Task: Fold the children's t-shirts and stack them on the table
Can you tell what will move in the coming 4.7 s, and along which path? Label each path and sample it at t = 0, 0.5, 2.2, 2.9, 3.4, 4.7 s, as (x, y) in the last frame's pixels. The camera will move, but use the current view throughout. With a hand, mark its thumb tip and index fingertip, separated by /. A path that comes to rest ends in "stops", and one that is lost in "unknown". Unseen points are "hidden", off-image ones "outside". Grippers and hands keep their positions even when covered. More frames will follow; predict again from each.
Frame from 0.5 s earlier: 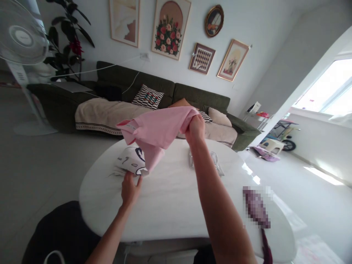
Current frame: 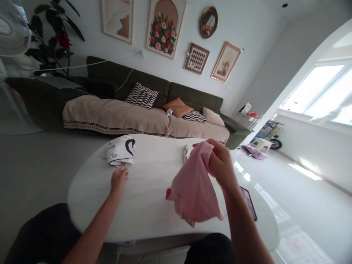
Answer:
pink t-shirt: (195, 188) (163, 204) (174, 170) (156, 187) (156, 187) (152, 184)
folded grey t-shirt: (186, 153) (186, 153) (186, 153) (186, 153) (201, 155) (215, 176)
left hand: (129, 167)/(129, 167) (139, 195)/(145, 198) (124, 147)/(127, 137) (142, 185)/(145, 177) (154, 193)/(152, 181) (157, 193)/(153, 180)
right hand: (205, 150)/(201, 151) (203, 174)/(202, 177) (237, 141)/(234, 134) (200, 197)/(196, 197) (193, 160)/(195, 157) (177, 205)/(180, 192)

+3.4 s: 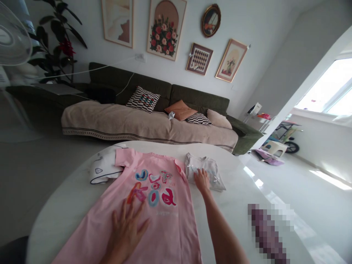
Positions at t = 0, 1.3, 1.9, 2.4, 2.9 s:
pink t-shirt: (149, 209) (143, 209) (145, 229) (149, 221) (151, 214)
folded grey t-shirt: (205, 172) (224, 197) stops
left hand: (145, 222)/(144, 203) (147, 224)/(144, 204) (137, 226)/(141, 207) (139, 227)/(141, 206) (144, 217)/(144, 199)
right hand: (196, 174)/(198, 169) (173, 244)/(178, 222) (183, 263)/(180, 247) (195, 179)/(196, 172) unknown

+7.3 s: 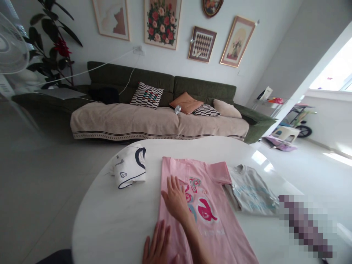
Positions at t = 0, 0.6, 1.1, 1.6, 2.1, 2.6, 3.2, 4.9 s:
pink t-shirt: (199, 211) (194, 218) (195, 218) (187, 222) (188, 227) (188, 229) (188, 228) (186, 201)
right hand: (164, 188)/(166, 175) (209, 180)/(210, 175) (218, 171)/(217, 171) (183, 181)/(180, 173) (198, 201)/(196, 192) outside/(217, 260) (202, 234)/(198, 236) (184, 168)/(182, 160)

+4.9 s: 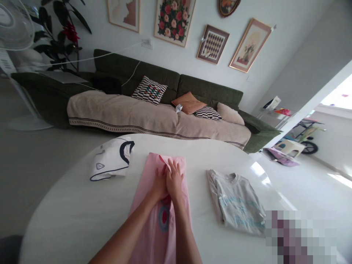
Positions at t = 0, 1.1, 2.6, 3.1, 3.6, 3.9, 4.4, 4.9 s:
pink t-shirt: (164, 205) (160, 242) outside outside outside outside (159, 257) (159, 257)

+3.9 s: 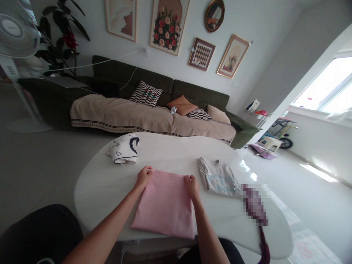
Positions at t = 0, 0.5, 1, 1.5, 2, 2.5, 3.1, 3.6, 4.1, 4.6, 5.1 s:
pink t-shirt: (166, 204) (168, 196) (168, 196) (168, 196) (168, 196) (168, 196) (168, 196) (167, 194) (166, 212) (163, 180) (165, 196)
left hand: (152, 171)/(152, 169) (165, 184)/(166, 175) (167, 180)/(164, 168) (171, 189)/(170, 176) (165, 192)/(164, 180) (167, 180)/(168, 172) (167, 178)/(167, 170) (155, 172)/(151, 165) (156, 178)/(161, 181) (137, 165)/(140, 168) (141, 201)/(144, 193)
right hand: (188, 177)/(186, 181) (172, 184)/(172, 175) (173, 179)/(178, 170) (173, 179)/(178, 170) (173, 179)/(178, 170) (167, 184)/(169, 173) (176, 181)/(182, 173) (174, 181)/(181, 172) (155, 188)/(160, 178) (193, 161)/(190, 161) (187, 217)/(189, 210)

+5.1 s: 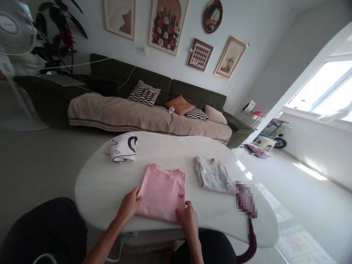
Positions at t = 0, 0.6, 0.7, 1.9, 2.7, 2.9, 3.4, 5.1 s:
pink t-shirt: (162, 192) (174, 211) (184, 205) (216, 174) stops
white t-shirt with navy trim: (123, 148) (123, 148) (123, 148) (123, 148) (130, 146) (146, 140) (146, 177) (155, 206)
left hand: (139, 197)/(141, 189) (155, 212)/(153, 198) (166, 205)/(165, 191) (153, 160)/(151, 151) (126, 141)/(127, 141) (139, 118)/(142, 120) (130, 163)/(131, 163) unknown
right hand: (182, 211)/(184, 205) (199, 207)/(194, 205) (208, 201)/(203, 199) (207, 186)/(209, 178) (196, 210)/(197, 202) (197, 210)/(198, 201) (197, 211)/(198, 201) (192, 215)/(184, 210)

